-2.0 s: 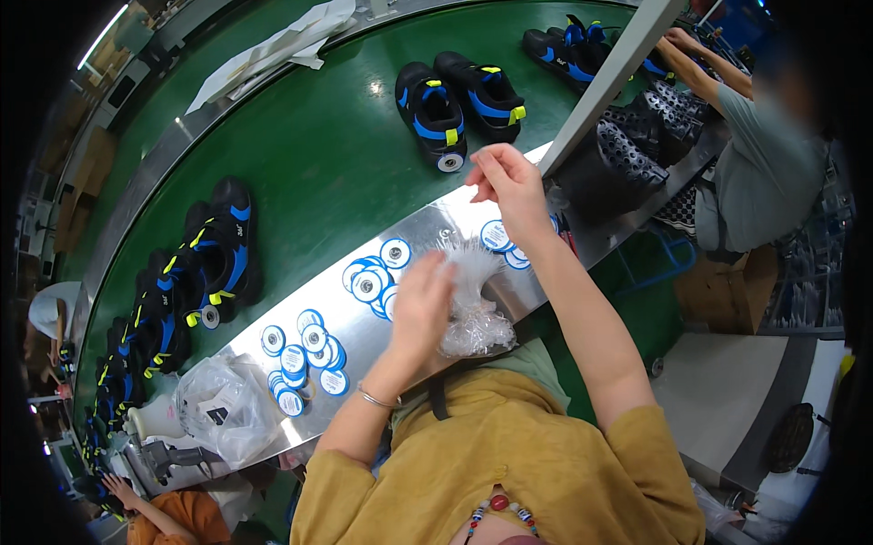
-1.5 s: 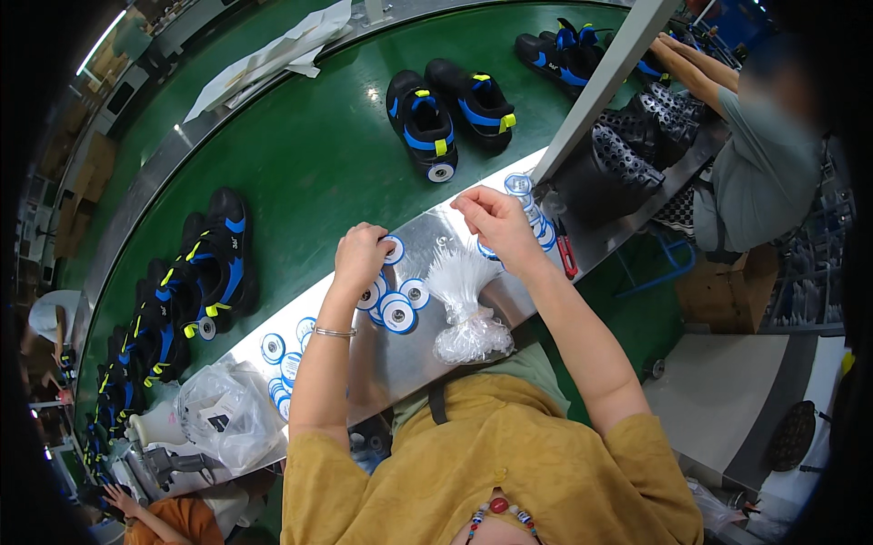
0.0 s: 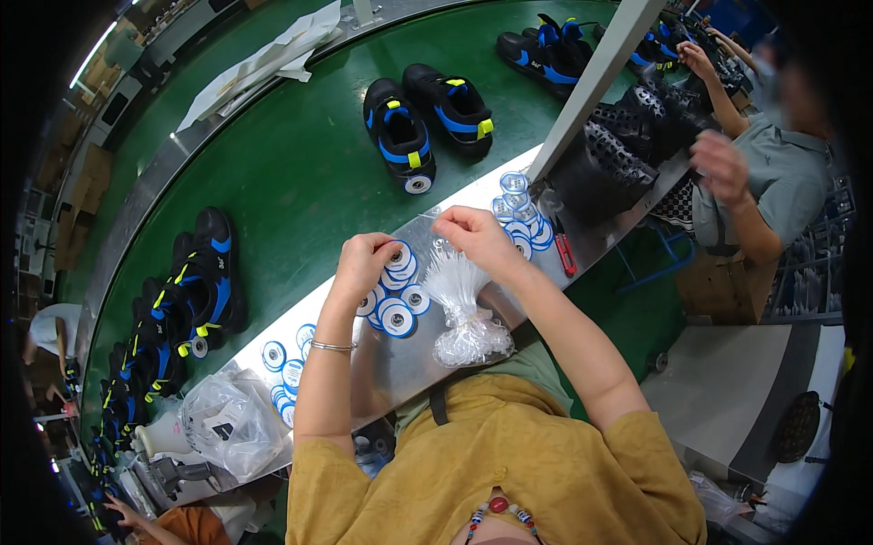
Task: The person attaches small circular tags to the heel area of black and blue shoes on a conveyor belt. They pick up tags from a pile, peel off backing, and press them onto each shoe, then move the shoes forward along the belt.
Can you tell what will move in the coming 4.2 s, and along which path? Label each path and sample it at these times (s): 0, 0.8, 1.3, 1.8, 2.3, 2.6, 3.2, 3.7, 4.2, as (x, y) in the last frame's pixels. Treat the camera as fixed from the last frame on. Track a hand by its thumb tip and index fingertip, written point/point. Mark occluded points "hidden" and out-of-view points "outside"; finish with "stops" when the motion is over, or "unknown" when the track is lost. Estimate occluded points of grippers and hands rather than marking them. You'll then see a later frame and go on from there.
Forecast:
round blue and white tag: (397, 255) (402, 245) (413, 240) (410, 269) (469, 270) (499, 271) (501, 275) (505, 277) (508, 278)
clear plastic loop fastener: (431, 222) (409, 247) (406, 244) (404, 269) hidden hidden hidden hidden hidden
left hand: (398, 248)/(396, 247) (398, 246)/(393, 241) (405, 251)/(401, 246) (399, 254)/(400, 264) (436, 309)/(429, 323) (451, 333)/(440, 347) stops
right hand: (436, 225)/(432, 231) (415, 251)/(404, 220) (410, 250)/(402, 238) (409, 275)/(419, 265) (488, 267)/(490, 265) (501, 273)/(503, 273) (500, 280)/(502, 281) stops

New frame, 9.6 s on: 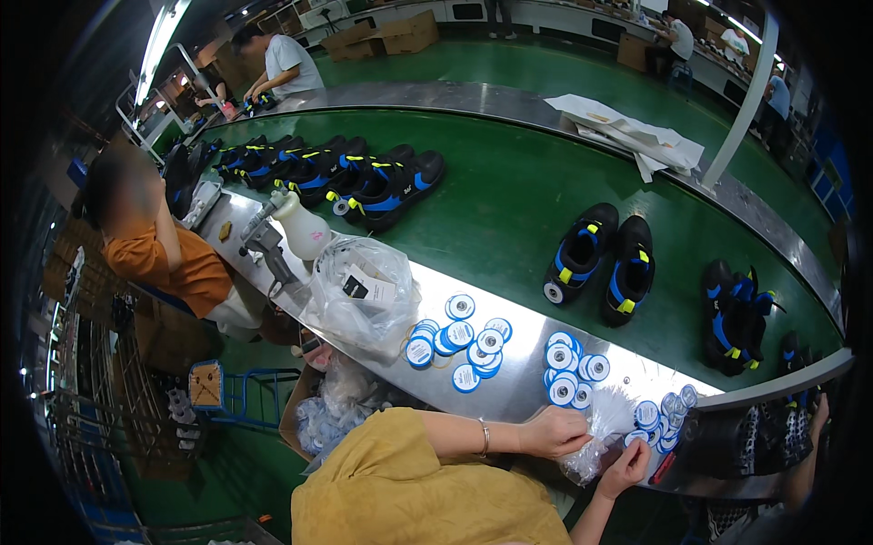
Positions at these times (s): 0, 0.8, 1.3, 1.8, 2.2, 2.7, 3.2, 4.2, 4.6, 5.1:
black and blue shoe: (720, 317) (720, 317) (720, 317) (725, 302) (710, 308) (706, 311) (708, 305) (721, 299) stops
round blue and white tag: (636, 440) (636, 443) (668, 439) (724, 416) (742, 393) (741, 360) (737, 355) (728, 342) (726, 341) (721, 336)
clear plastic loop fastener: hidden hidden hidden hidden hidden (686, 350) (669, 336) (673, 325) (671, 321) (662, 321)
left hand: (586, 437)/(573, 436) (581, 439)/(569, 438) (585, 412)/(578, 415) (712, 341)/(723, 331) (685, 326)/(698, 323) (671, 335)/(671, 330) (666, 327)/(665, 327) (671, 323)/(670, 325) (663, 321)/(675, 314) (656, 324)/(677, 308)
right hand: (635, 443)/(635, 440) (634, 446)/(632, 444) (630, 441)/(630, 443) (662, 425)/(663, 423) (684, 399)/(685, 396) (688, 362)/(688, 365) (675, 345)/(677, 342) (680, 327)/(678, 328) (673, 323)/(672, 325) (663, 325)/(663, 327)

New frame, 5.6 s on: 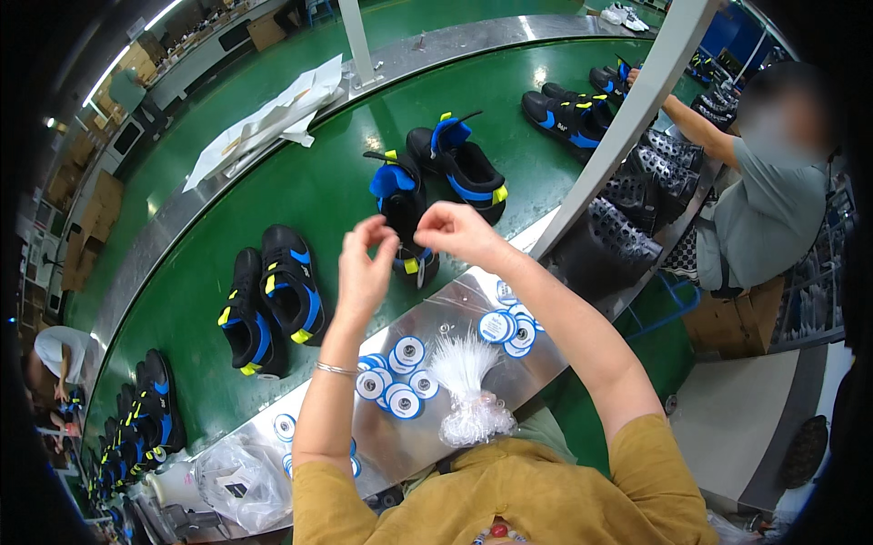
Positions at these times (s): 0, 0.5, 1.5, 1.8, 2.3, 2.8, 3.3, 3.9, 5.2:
black and blue shoe: (401, 207) (413, 222) (384, 235) (397, 222) (403, 216) (401, 214) (388, 222) (376, 224) (314, 246)
black and blue shoe: (461, 170) (461, 170) (461, 170) (461, 170) (461, 170) (461, 170) (461, 170) (461, 170) (395, 221)
left hand: (394, 241)/(382, 219) (381, 211)/(403, 197) (381, 239)/(357, 214) (382, 232)/(376, 219) (413, 243)/(398, 209) (410, 256)/(405, 216) (411, 257)/(370, 217) (403, 260)/(384, 227) (384, 203)/(376, 189)
right hand: (419, 236)/(423, 232) (434, 202)/(433, 177) (391, 222)/(366, 208) (416, 230)/(400, 221) (433, 248)/(421, 222) (436, 207)/(430, 202) (433, 226)/(409, 205) (423, 231)/(401, 209) (423, 200)/(417, 189)

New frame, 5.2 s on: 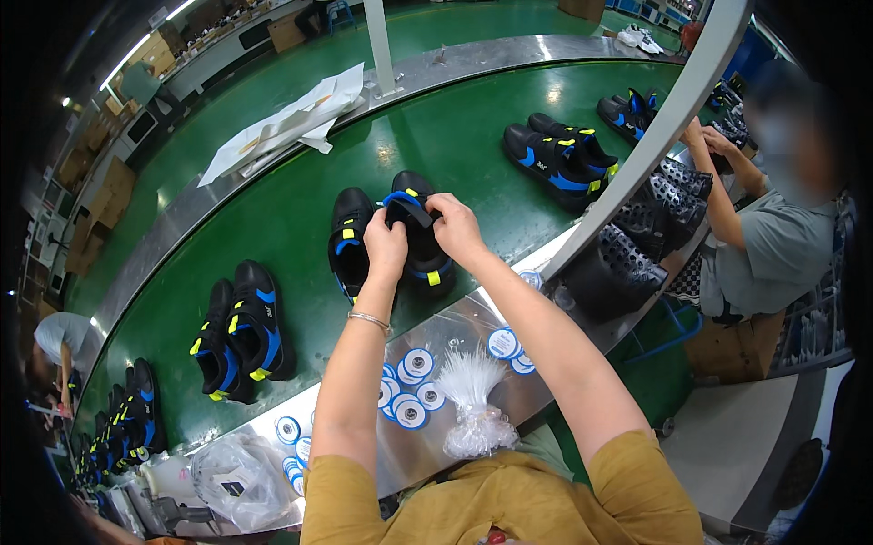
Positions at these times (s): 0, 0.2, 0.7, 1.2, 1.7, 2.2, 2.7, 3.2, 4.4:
black and blue shoe: (420, 234) (422, 240) (420, 249) (414, 256) (409, 256) (388, 262) (370, 266) (368, 266) (346, 286)
left hand: (397, 222)/(388, 208) (400, 230)/(396, 216) (386, 223)/(393, 222) (387, 229)/(395, 226) (390, 247)/(398, 226) (365, 278)/(370, 262) (344, 294)/(345, 277) (345, 281)/(343, 267) (481, 415)/(484, 389)
right hand: (436, 221)/(431, 209) (431, 224)/(433, 207) (438, 236)/(415, 234) (405, 238)/(402, 223) (450, 217)/(450, 207) (411, 227)/(409, 227) (396, 275)/(397, 272) (393, 279)/(406, 284) (495, 287)/(495, 290)

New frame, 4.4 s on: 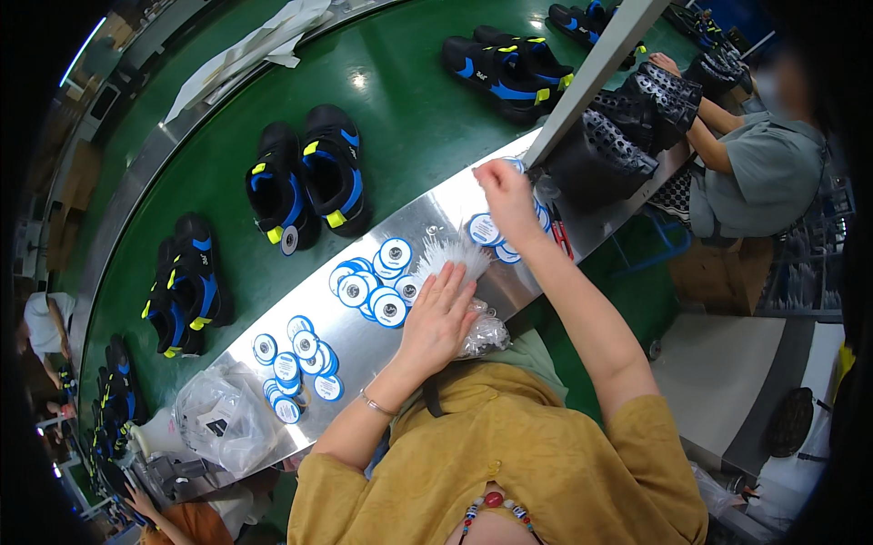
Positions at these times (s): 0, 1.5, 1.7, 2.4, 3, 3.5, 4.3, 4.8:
black and blue shoe: (492, 76) (492, 76) (492, 76) (492, 76) (464, 80) (451, 90) (451, 81) (451, 81)
round blue and white tag: (396, 253) (400, 235) (403, 227) (434, 192) (511, 165) (487, 156) (449, 143) (454, 142)
clear plastic loop fastener: (471, 184) (405, 225) (406, 222) (429, 186) (496, 174) (461, 139) (436, 129) (454, 130)
left hand: (471, 314)/(472, 284) (403, 234)/(398, 236) (406, 235)/(400, 235) (418, 189)/(417, 202) (487, 114)/(494, 97) (429, 134)/(427, 133) (413, 122)/(415, 124) (441, 127)/(443, 133)
right hand: (477, 172)/(478, 177) (412, 226)/(419, 225) (409, 223)/(414, 218) (438, 205)/(441, 204) (504, 177)/(504, 178) (478, 142)/(480, 141) (467, 130)/(465, 124) (463, 122)/(461, 122)

